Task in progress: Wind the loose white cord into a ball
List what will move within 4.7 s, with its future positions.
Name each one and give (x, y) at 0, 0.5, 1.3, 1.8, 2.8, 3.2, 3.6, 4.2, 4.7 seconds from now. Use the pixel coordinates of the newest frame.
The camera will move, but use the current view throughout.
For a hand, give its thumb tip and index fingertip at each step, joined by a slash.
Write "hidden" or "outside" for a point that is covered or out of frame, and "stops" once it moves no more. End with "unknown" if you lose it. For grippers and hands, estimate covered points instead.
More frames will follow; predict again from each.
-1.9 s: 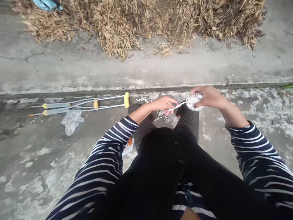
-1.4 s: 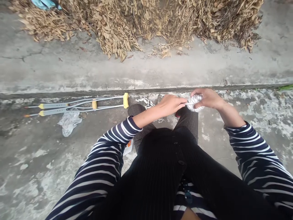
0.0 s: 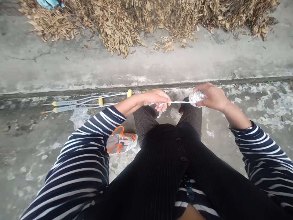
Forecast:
ball of white cord: (196, 98) (199, 93) (195, 99) (192, 67) (178, 55) (171, 56) (178, 60) (184, 45) (184, 48)
left hand: (171, 105)/(169, 107) (180, 115)/(177, 118) (158, 58)/(163, 53) (169, 77)/(169, 73) (168, 70)/(169, 74) (164, 76)/(166, 77) (163, 78)/(164, 79) (180, 77)/(179, 65) (173, 74)/(174, 78)
right hand: (198, 104)/(193, 93) (198, 101)/(196, 89) (203, 102)/(194, 83) (195, 68)/(181, 46) (183, 54)/(176, 40) (174, 55)/(172, 39) (183, 61)/(181, 41) (187, 46)/(190, 27) (186, 46)/(186, 33)

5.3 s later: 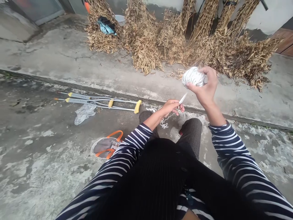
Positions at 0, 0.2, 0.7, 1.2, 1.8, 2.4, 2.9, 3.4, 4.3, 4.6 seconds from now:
ball of white cord: (194, 78) (189, 82) (182, 100) (182, 105) (224, 84) (231, 87) (238, 90) (220, 91) (217, 85) (206, 84)
left hand: (183, 104)/(180, 108) (180, 104)/(178, 109) (176, 102)/(173, 107) (178, 105)/(174, 110) (164, 100)/(163, 103) (148, 21)/(161, 31) unknown
right hand: (185, 84)/(196, 72) (182, 90)/(188, 77) (179, 106)/(179, 96) (181, 111)/(179, 101) (215, 92)/(224, 77) unknown

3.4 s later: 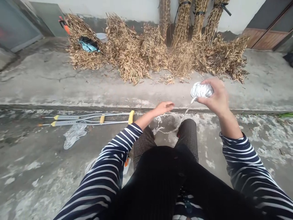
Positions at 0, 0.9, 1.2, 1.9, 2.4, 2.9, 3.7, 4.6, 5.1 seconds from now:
ball of white cord: (202, 91) (198, 86) (188, 87) (188, 91) (174, 117) (171, 125) (177, 117) (185, 123) (176, 124)
left hand: (173, 109)/(174, 107) (172, 116)/(174, 116) (181, 106)/(181, 99) (175, 118)/(175, 122) (163, 85)/(167, 89) (162, 102)/(159, 105) (169, 115)/(171, 116) (176, 128)/(176, 130) (164, 128)/(166, 129)
right hand: (196, 97)/(200, 86) (192, 92)/(195, 75) (182, 95)/(184, 78) (183, 97)/(185, 88) (175, 122)/(172, 109) (172, 130)/(167, 122) (180, 118)/(178, 107) (190, 124)/(183, 115) (180, 123)/(175, 116)

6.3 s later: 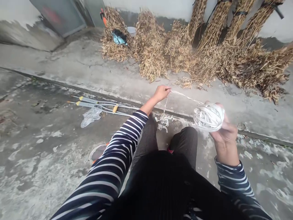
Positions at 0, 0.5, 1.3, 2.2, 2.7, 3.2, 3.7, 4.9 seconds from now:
ball of white cord: (209, 117) (241, 110) (183, 108) (208, 97) (247, 91) (270, 89) (266, 82) (217, 93)
left hand: (169, 93)/(172, 92) (184, 107)/(184, 108) (186, 119)/(185, 122) (169, 128)/(165, 130) unknown
right hand: (220, 123)/(215, 107) (249, 119)/(250, 103) (180, 113)/(184, 105) (199, 103)/(203, 94) (228, 105)/(250, 83) (237, 108)/(278, 75) (239, 95)/(272, 70) (208, 101)/(214, 86)

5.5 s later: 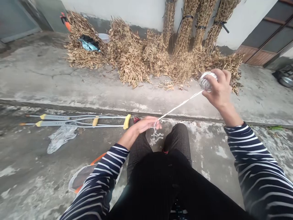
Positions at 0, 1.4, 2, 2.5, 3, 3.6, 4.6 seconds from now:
ball of white cord: (208, 81) (172, 114) (170, 122) (175, 120) (180, 127) (183, 129) (182, 126)
left hand: (159, 121)/(157, 126) (162, 91)/(168, 91) (162, 99)/(162, 101) (170, 110)/(172, 108) (169, 115)/(170, 113) (174, 123)/(174, 124) (164, 126)/(159, 129)
right hand: (199, 88)/(203, 78) (172, 120)/(171, 108) (172, 128)/(168, 120) (180, 124)/(176, 112) (187, 131)/(181, 118) (190, 132)/(184, 121) (191, 127)/(183, 117)

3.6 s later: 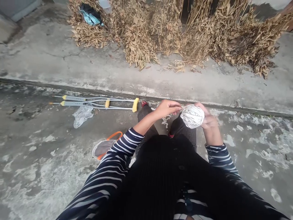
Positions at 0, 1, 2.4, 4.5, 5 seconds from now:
ball of white cord: (192, 116) (191, 113) hidden hidden (279, 20)
left hand: (182, 109)/(182, 110) (171, 112)/(166, 114) (160, 51)/(160, 55) (169, 102)/(168, 104) (171, 93)/(172, 88)
right hand: (200, 121)/(194, 107) (202, 115)/(194, 103) unknown

